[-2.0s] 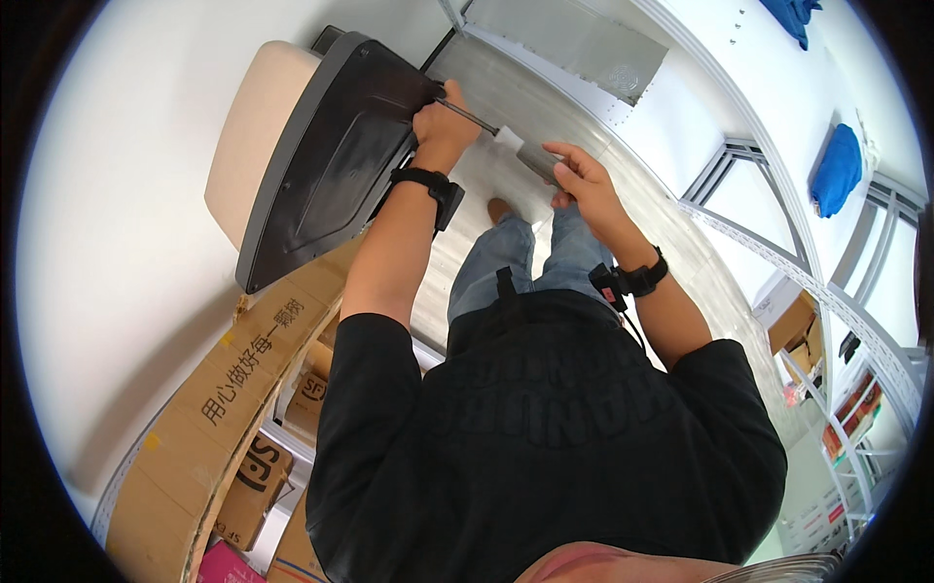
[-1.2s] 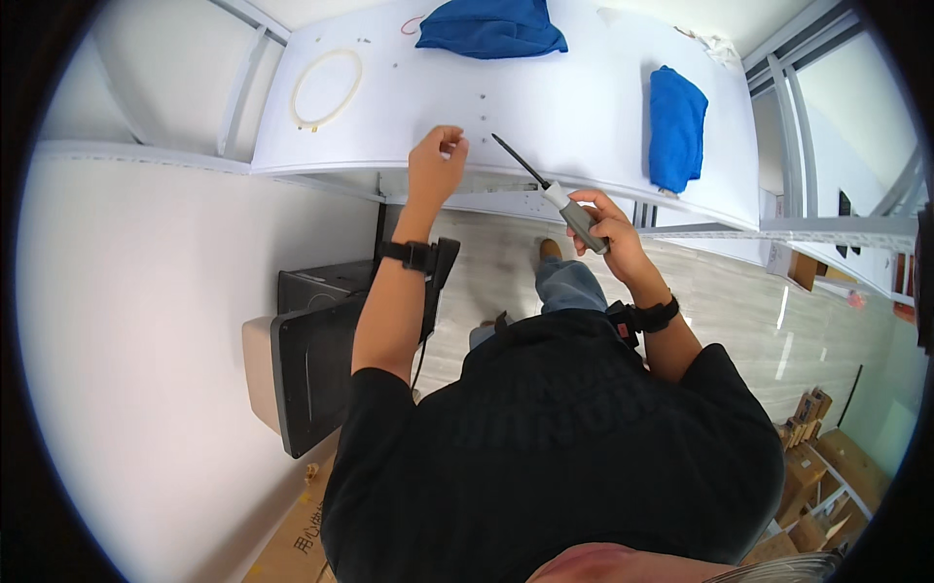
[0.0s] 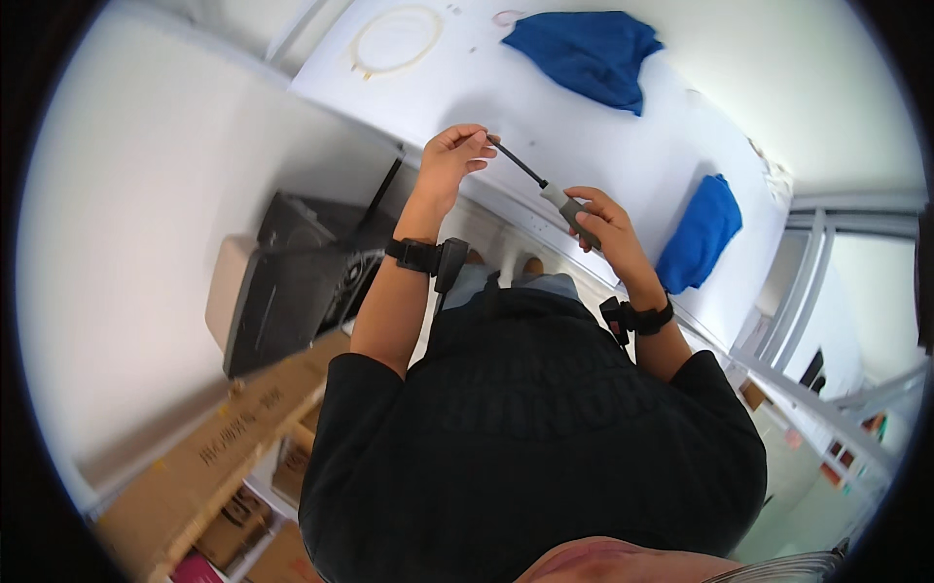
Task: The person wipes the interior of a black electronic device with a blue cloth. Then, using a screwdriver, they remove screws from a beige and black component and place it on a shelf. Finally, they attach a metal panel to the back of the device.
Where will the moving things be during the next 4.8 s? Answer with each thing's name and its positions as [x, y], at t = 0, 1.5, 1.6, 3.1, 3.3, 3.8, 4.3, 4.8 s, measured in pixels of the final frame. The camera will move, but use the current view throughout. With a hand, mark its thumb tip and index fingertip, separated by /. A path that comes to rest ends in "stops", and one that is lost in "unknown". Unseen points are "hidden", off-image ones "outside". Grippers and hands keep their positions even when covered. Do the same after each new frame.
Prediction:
grey-handled screwdriver: [553, 194] [313, 364] [308, 365] [278, 386] stops
small screw: [486, 136] [274, 368] [270, 367] [235, 367] stops
left hand: [480, 132]/[485, 133] [278, 366]/[281, 363] [270, 366]/[273, 362] [250, 360]/[257, 353] [250, 360]/[256, 355] [251, 366]/[257, 361] [255, 363]/[262, 360] [257, 359]/[264, 359]
right hand: [580, 215]/[566, 195] [339, 374]/[325, 360] [329, 374]/[315, 360] [295, 412]/[286, 392] [290, 416]/[283, 391] [288, 407]/[293, 388] [286, 413]/[292, 397] [287, 417]/[290, 401]

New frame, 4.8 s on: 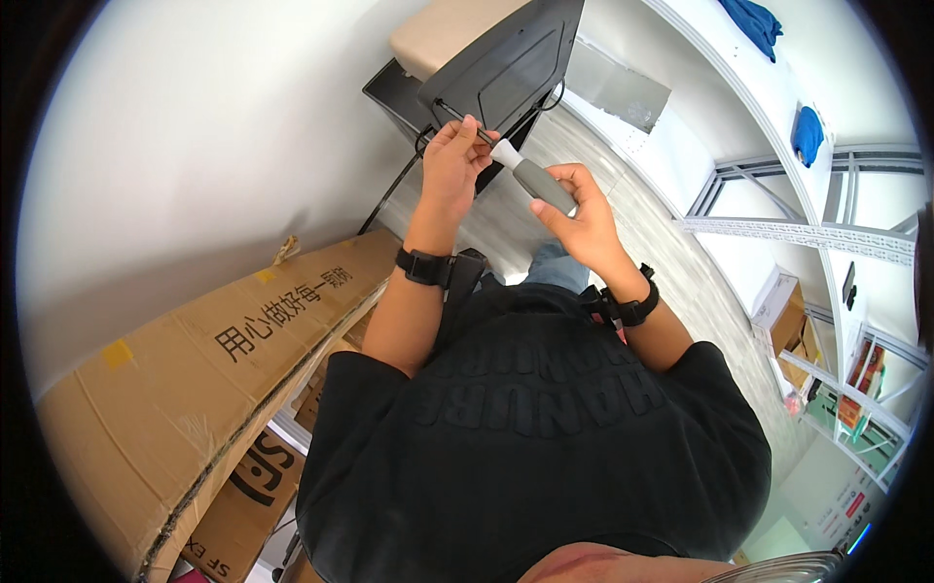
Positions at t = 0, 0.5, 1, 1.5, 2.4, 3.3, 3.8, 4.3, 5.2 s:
grey-handled screwdriver: [508, 154] [505, 157] [508, 158] [509, 159] [585, 167] [754, 138] [760, 111] [732, 77] [574, 175]
small screw: hidden hidden hidden hidden hidden [743, 47] [731, 51] [704, 25] [504, 157]
left hand: [464, 120]/[478, 123] [466, 113]/[472, 126] [447, 112]/[468, 101] [438, 109]/[468, 101] [526, 105]/[549, 106] [720, 46]/[717, 42] [721, 55]/[723, 53] [682, 25]/[688, 28] [488, 163]/[495, 157]
right hand: [533, 200]/[546, 172] [540, 190]/[542, 184] [553, 177]/[543, 205] [556, 177]/[542, 200] [617, 195]/[604, 201] [760, 158]/[755, 155] [769, 127]/[764, 125] [749, 97]/[739, 87] [605, 184]/[594, 171]

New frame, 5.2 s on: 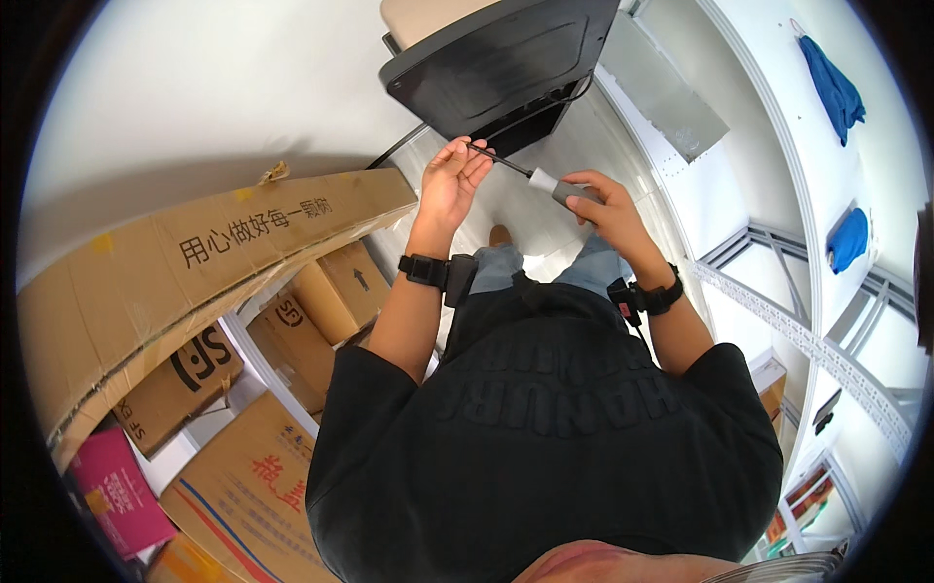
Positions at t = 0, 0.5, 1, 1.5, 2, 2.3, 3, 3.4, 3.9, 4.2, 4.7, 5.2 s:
grey-handled screwdriver: [541, 181] [488, 177] [482, 179] [474, 171] [474, 169] [474, 169] [480, 168] [474, 169] [474, 171] [476, 168] [517, 196] [596, 205]
small screw: [467, 143] [439, 127] [437, 124] [434, 123] hidden hidden hidden hidden hidden hidden hidden hidden
left hand: [459, 144]/[468, 139] [437, 127]/[449, 123] [436, 123]/[449, 120] [444, 127]/[458, 124] [433, 134]/[427, 130] [443, 123]/[427, 104] [439, 123]/[430, 110] [438, 122]/[430, 112] [439, 122]/[429, 109] [439, 121]/[429, 106] [440, 119]/[429, 107] [457, 139]/[428, 129]
right hand: [568, 202]/[565, 183] [504, 206]/[507, 193] [494, 207]/[500, 193] [482, 199]/[487, 189] [485, 199]/[494, 191] [492, 189]/[495, 191] [492, 185]/[499, 183] [494, 179]/[495, 188] [489, 181]/[490, 186] [494, 177]/[493, 182] [538, 206]/[532, 212] [612, 222]/[604, 223]

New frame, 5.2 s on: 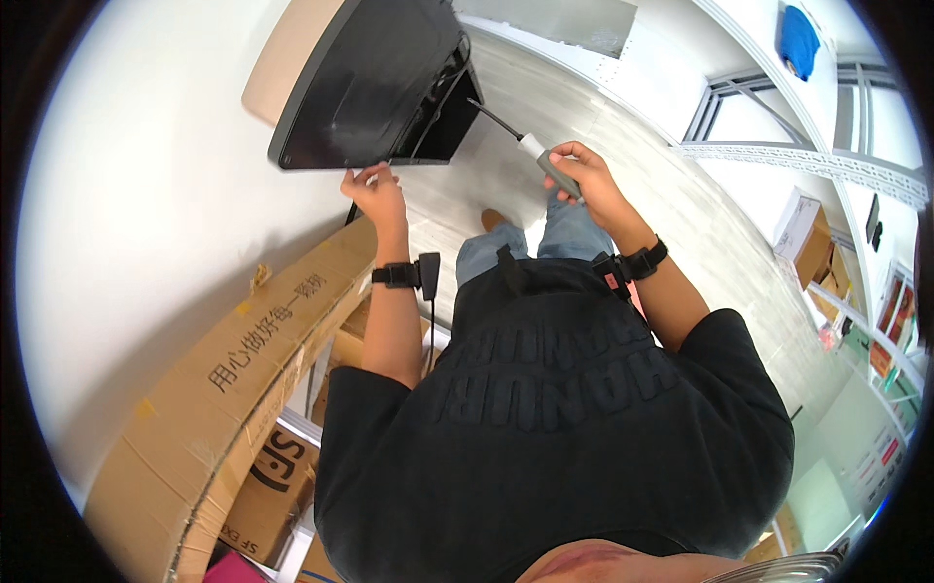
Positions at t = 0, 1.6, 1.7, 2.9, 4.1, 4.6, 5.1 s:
grey-handled screwdriver: [531, 146] [698, 2] [696, 0] [514, 117] [438, 188] stops
small screw: hidden outside outside [434, 133] [391, 167] [387, 165] hidden
left hand: [384, 162]/[356, 168] outside outside [427, 135]/[433, 132] [390, 171]/[394, 169] [387, 169]/[370, 164] [386, 172]/[371, 166]
right hand: [554, 153]/[550, 158] [714, 17]/[710, 19] [711, 15]/[707, 17] [542, 122]/[539, 107] [447, 197]/[453, 194] [451, 202]/[459, 190] [449, 191]/[454, 195]

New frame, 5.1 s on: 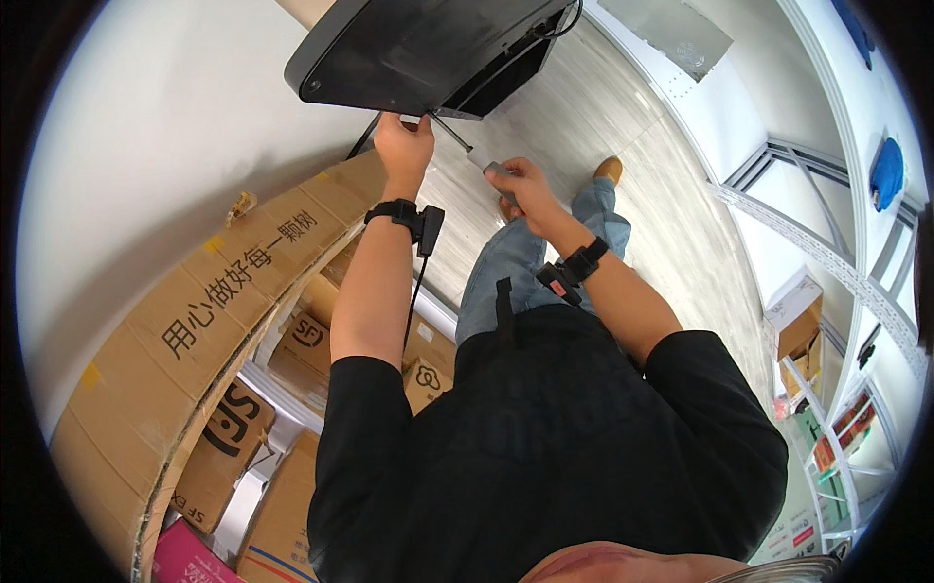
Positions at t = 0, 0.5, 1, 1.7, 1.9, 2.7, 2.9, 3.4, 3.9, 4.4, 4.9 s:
grey-handled screwdriver: [480, 157] [481, 154] [480, 155] [477, 154] [476, 156] [527, 175] [564, 181] [624, 161] [621, 128] [609, 96] [615, 72]
left hand: [426, 118]/[410, 107] [424, 115]/[407, 104] [424, 115]/[408, 102] [425, 116]/[407, 102] [424, 116]/[407, 101] [425, 112]/[401, 95] [426, 111]/[405, 98] [459, 149]/[462, 156] [626, 122]/[626, 120] [616, 92]/[616, 96] [627, 76]/[623, 77]
right hand: [497, 167]/[498, 171] [494, 166]/[496, 166] [491, 165]/[494, 170] [491, 157]/[490, 169] [491, 157]/[488, 174] [548, 174]/[541, 189] [583, 183]/[576, 198] [644, 175]/[628, 186] [632, 153]/[632, 147] [681, 73]/[678, 75] [732, 80]/[734, 83]

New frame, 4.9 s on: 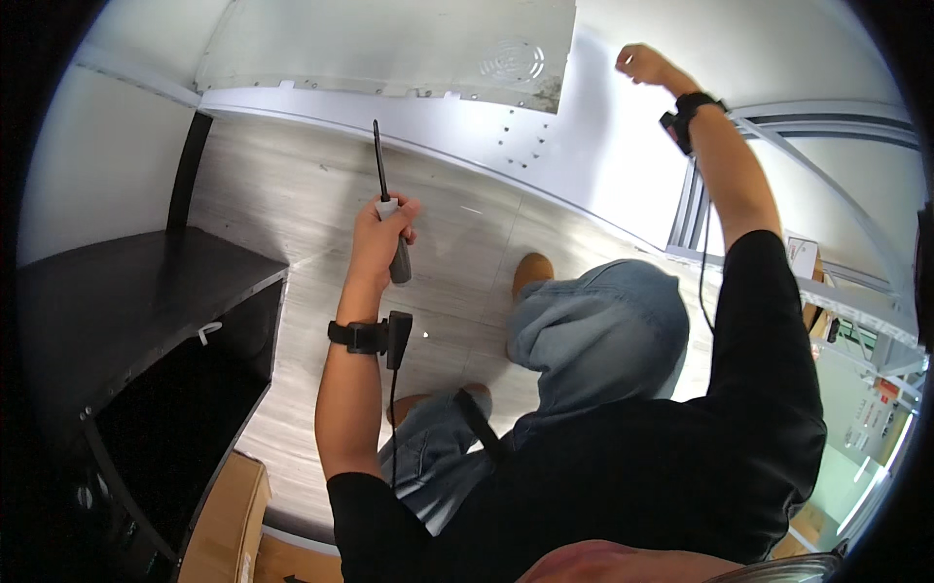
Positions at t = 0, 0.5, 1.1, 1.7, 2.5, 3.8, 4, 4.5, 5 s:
grey-handled screwdriver: [387, 207] [416, 193] [440, 141] [456, 97] [468, 102] [154, 218] [189, 222] [197, 288] [260, 471]
metal panel with round vent: [391, 44] [391, 44] [391, 44] [397, 36] [418, 36] [364, 56] [344, 70] [291, 118] [225, 283]
left hand: [414, 200]/[409, 203] [436, 182]/[434, 195] [456, 120]/[464, 116] [487, 87]/[482, 74] [518, 87]/[504, 56] [165, 190]/[166, 161] [192, 198]/[165, 188] [198, 263]/[194, 267] [238, 460]/[236, 447]
right hand: [615, 65]/[619, 67] [564, 67]/[575, 63] [596, 57]/[594, 61] [591, 96]/[582, 99] [612, 60]/[598, 64] unknown

